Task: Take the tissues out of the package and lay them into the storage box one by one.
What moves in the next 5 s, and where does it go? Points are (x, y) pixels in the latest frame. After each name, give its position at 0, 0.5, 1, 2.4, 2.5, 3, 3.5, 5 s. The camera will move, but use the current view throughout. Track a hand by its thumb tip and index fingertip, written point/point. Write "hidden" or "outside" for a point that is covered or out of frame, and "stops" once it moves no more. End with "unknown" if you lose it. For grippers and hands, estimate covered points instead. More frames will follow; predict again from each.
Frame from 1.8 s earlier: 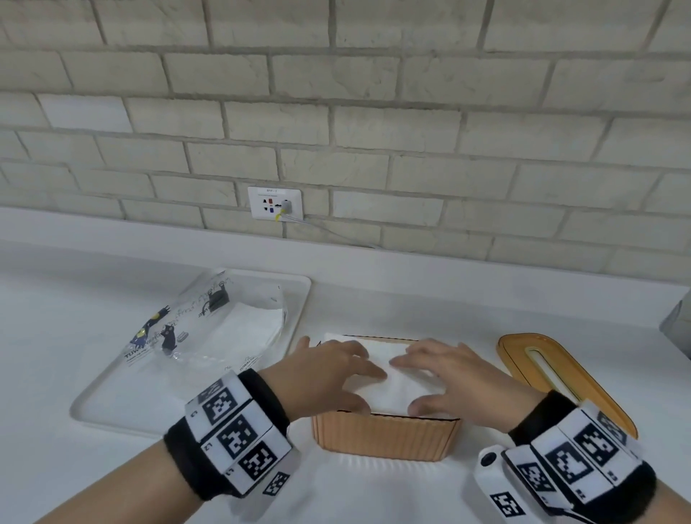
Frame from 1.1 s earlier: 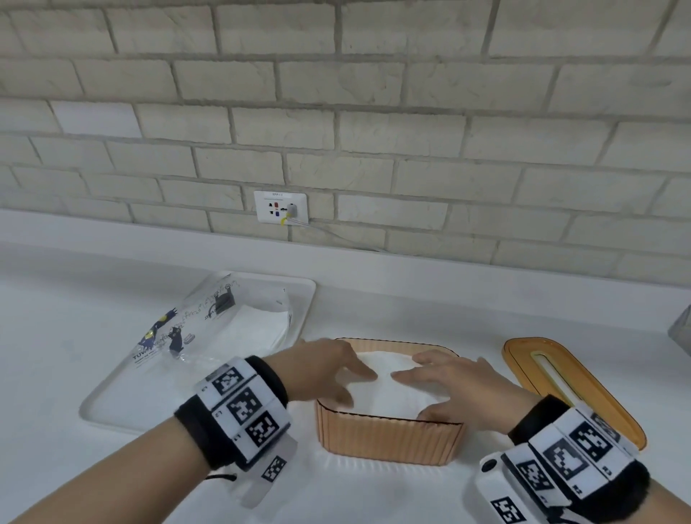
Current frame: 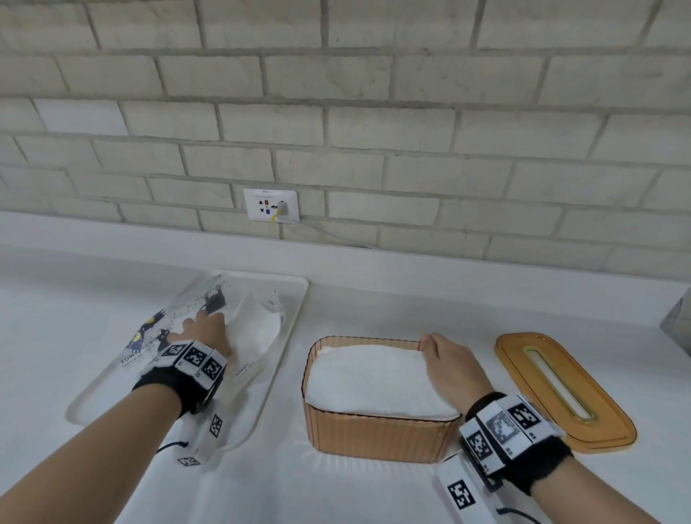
white tissue sheet: (247, 333) (244, 298) (366, 296) (381, 380) (381, 381) (407, 418) (419, 419) (433, 416)
left hand: (222, 347)/(219, 329) (232, 289)/(234, 280) (331, 283)/(330, 267) (332, 403)/(364, 366) (329, 405)/(366, 366) (349, 437)/(394, 387) (374, 426)/(408, 385) (419, 392)/(413, 362)
right hand: (424, 331)/(427, 362) (413, 319)/(412, 315) (410, 282)/(405, 265) (415, 407)/(392, 361) (419, 406)/(393, 361) (460, 448)/(413, 390) (470, 454)/(430, 394) (457, 393)/(469, 391)

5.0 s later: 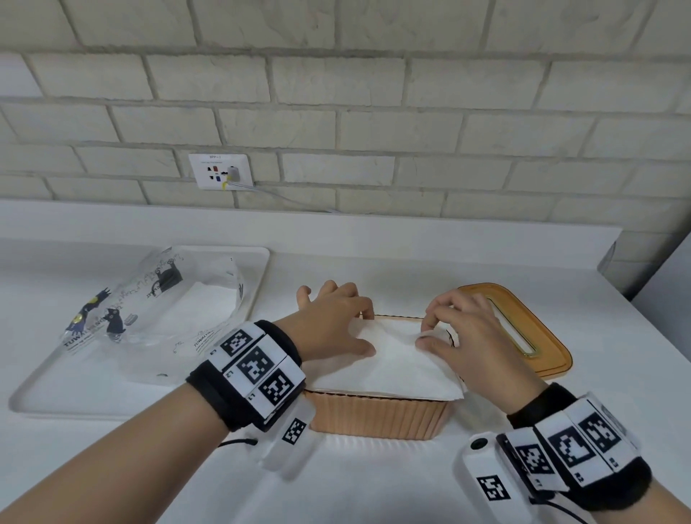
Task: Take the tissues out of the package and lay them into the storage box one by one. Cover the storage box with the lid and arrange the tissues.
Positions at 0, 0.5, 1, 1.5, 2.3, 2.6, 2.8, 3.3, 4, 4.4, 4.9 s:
orange slotted lid: (517, 327) (517, 327) (517, 327) (517, 327) (517, 327) (517, 327) (517, 327) (517, 327) (490, 326) (400, 330) (381, 347)
white tissue sheet: (389, 362) (381, 359) (382, 358) (380, 357) (388, 361) (396, 361) (392, 359) (395, 356) (402, 357) (394, 380) (369, 351)
left hand: (377, 343)/(371, 316) (358, 335)/(360, 319) (343, 359)/(342, 363) (341, 326)/(347, 336) (363, 369)/(376, 346) (358, 366)/(393, 333) (364, 360)/(412, 340) (397, 373)/(424, 344) (394, 370)/(424, 347) (391, 378)/(410, 349) (315, 375)/(319, 367)
right hand: (412, 339)/(422, 336) (422, 344)/(412, 342) (431, 392)/(428, 384) (420, 342)/(418, 341) (415, 370)/(407, 346) (425, 395)/(411, 360) (421, 391)/(406, 358) (422, 394)/(409, 366) (470, 351)/(500, 302) (417, 395)/(405, 278) (409, 404)/(371, 291)

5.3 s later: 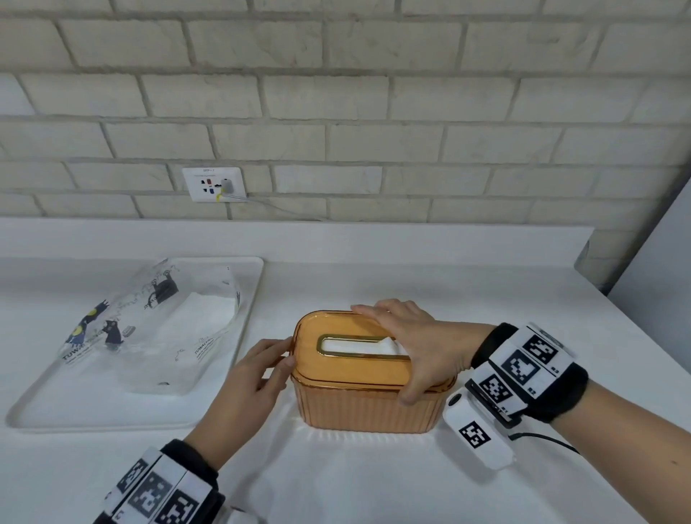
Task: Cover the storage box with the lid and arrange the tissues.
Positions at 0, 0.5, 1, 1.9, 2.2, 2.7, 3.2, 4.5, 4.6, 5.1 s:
orange slotted lid: (367, 348) (373, 351) (388, 358) stops
white tissue sheet: (362, 347) (371, 349) (405, 348) (408, 349) (409, 341) (401, 340) (389, 337) (385, 334) stops
left hand: (304, 351)/(301, 335) (333, 341)/(335, 324) (395, 346)/(396, 327) (392, 341)/(393, 348) (390, 342)/(386, 343) (363, 333)/(353, 331) (332, 329)/(332, 334) (321, 321)/(323, 326) (325, 319)/(324, 324) (318, 325)/(319, 333)
right hand: (395, 402)/(350, 304) (379, 348)/(373, 316) (407, 338)/(403, 338) (411, 349)/(418, 352) (406, 350)/(409, 345) (416, 346)/(417, 338) (426, 340)/(431, 336) (431, 333)/(433, 332) (434, 329)/(432, 324) (441, 324)/(443, 328)

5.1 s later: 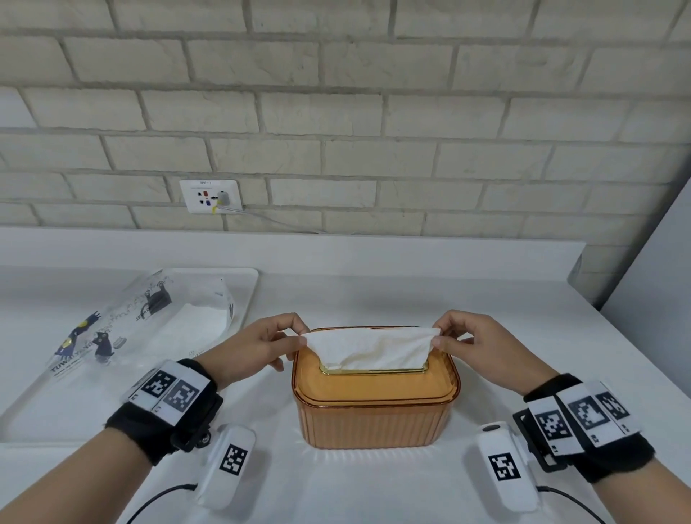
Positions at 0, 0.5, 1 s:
orange ribbed storage box: (375, 408) (375, 407) (367, 318)
orange slotted lid: (375, 374) (374, 372) (366, 291)
white tissue sheet: (373, 349) (374, 348) (366, 272)
left hand: (307, 339)/(309, 348) (316, 419)/(302, 332) (328, 315)/(305, 276)
right hand: (432, 339)/(433, 343) (445, 399)/(432, 338) (414, 314)/(420, 271)

